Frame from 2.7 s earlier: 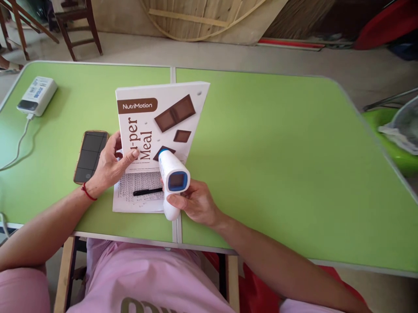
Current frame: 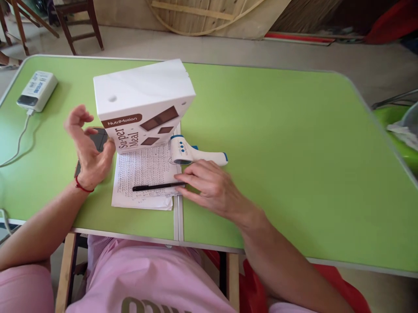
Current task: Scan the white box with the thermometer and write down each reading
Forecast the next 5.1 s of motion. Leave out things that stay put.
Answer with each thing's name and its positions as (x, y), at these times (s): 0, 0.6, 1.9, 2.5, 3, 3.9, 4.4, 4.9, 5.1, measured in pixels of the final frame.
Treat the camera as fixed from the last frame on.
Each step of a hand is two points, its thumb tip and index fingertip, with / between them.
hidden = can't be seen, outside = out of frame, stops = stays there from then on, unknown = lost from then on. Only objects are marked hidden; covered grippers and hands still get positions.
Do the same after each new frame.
black pen: (159, 186) (233, 182) (205, 184) stops
right hand: (179, 182)/(175, 179) (184, 174)/(187, 173) (175, 175)/(176, 181) stops

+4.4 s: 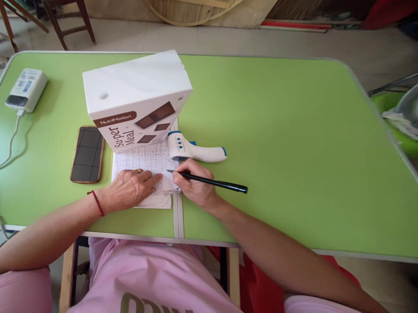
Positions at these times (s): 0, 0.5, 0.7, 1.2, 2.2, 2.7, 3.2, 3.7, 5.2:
white NutriMotion box: (138, 102) (138, 102) (138, 102) (138, 102) hidden hidden (151, 118) stops
white and blue infrared thermometer: (193, 150) (193, 150) (193, 150) (193, 150) (193, 150) (191, 151) (178, 178) (174, 175) (174, 175)
black pen: (208, 181) (208, 180) (207, 180) (213, 180) (151, 179) stops
right hand: (176, 172)/(178, 178) (176, 171)/(178, 177) (174, 172)/(178, 177) (178, 170)/(180, 174) (183, 169)/(178, 163) (190, 163)/(192, 143) (173, 192)/(173, 184) (170, 189)/(166, 181) (169, 189)/(165, 182)

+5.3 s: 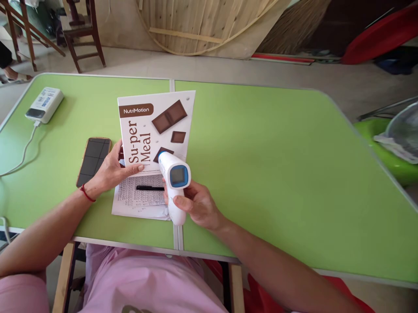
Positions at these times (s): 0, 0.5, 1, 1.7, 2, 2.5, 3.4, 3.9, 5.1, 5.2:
white NutriMotion box: (155, 132) (155, 133) (147, 124) (146, 123) (148, 120) stops
white and blue infrared thermometer: (176, 184) (176, 185) (193, 168) (187, 160) (191, 161) stops
black pen: (153, 188) (153, 188) (153, 188) (153, 188) (161, 187) (234, 191) (203, 194) stops
left hand: (145, 168)/(135, 147) (141, 160)/(133, 148) (135, 154)/(126, 136) (131, 154)/(117, 130) (131, 168)/(125, 163) (153, 194)/(159, 187) (155, 197)/(162, 188) stops
right hand: (171, 198)/(166, 191) (172, 200)/(167, 191) (189, 183)/(186, 164) (187, 167)/(186, 158) (174, 190)/(174, 188) (190, 178)/(194, 178) (175, 186)/(177, 191) stops

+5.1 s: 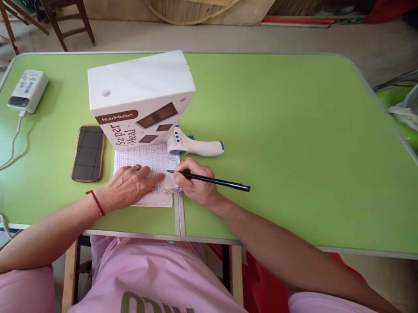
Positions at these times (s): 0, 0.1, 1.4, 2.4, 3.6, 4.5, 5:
white NutriMotion box: (141, 101) (141, 101) (141, 101) (141, 101) (141, 105) (136, 110) (159, 130)
white and blue infrared thermometer: (192, 145) (192, 145) (192, 145) (192, 145) (192, 145) (236, 144) (183, 184)
black pen: (209, 179) (208, 180) (212, 179) (210, 179) (153, 184) (149, 189) (149, 189)
left hand: (155, 187)/(161, 177) (156, 187)/(161, 177) (154, 187)/(160, 176) (154, 187)/(160, 176) (130, 143)/(115, 118) (120, 137)/(118, 128) (138, 151)/(134, 136)
right hand: (176, 172)/(179, 177) (176, 172)/(179, 177) (178, 173)/(182, 178) (177, 171)/(180, 177) (176, 176)/(168, 176) (202, 167)/(210, 154) (174, 198)/(176, 194)

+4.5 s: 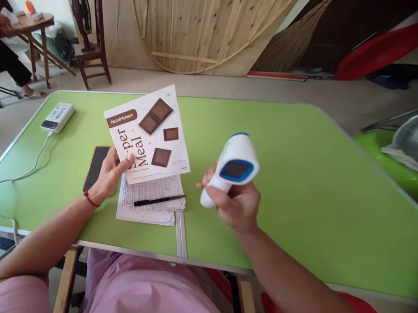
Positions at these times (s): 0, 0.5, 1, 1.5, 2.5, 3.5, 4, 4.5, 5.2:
white NutriMotion box: (148, 136) (165, 153) (167, 152) (169, 153) (169, 153) (168, 141) (153, 129) (155, 138) (155, 135)
white and blue infrared thermometer: (230, 170) (185, 201) (180, 204) (179, 206) (179, 205) (174, 202) (202, 167) (190, 172) (195, 175)
left hand: (133, 156)/(130, 149) (147, 169)/(143, 157) (153, 178)/(141, 154) (154, 180)/(142, 156) (155, 180)/(145, 159) (148, 173)/(139, 148) (141, 163)/(133, 142) (137, 167)/(136, 152) (156, 196)/(156, 194)
right hand: (202, 187)/(210, 176) (178, 215)/(179, 212) (170, 217)/(172, 211) (170, 220)/(174, 218) (170, 221)/(176, 219) (165, 216)/(168, 209) (199, 178)/(200, 157) (193, 178)/(187, 166) (177, 198)/(177, 199)

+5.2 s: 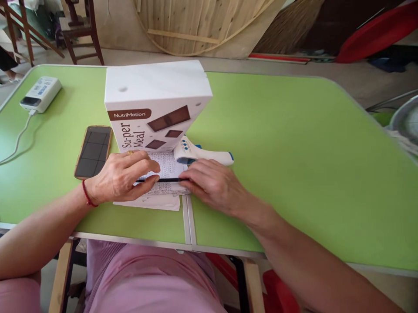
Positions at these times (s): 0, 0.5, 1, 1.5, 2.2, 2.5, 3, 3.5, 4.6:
black pen: (163, 180) (244, 174) (223, 179) (222, 181) (222, 180) (223, 180) (224, 181) (225, 181) (228, 178)
left hand: (157, 177)/(158, 175) (157, 189)/(164, 180) stops
right hand: (180, 180)/(180, 182) (190, 173)/(191, 172) (185, 175)/(186, 180) (184, 175)/(186, 181) (184, 175)/(187, 182) (184, 175)/(188, 181) (184, 176)/(188, 181) (187, 176)/(189, 182) (187, 174)/(191, 180)

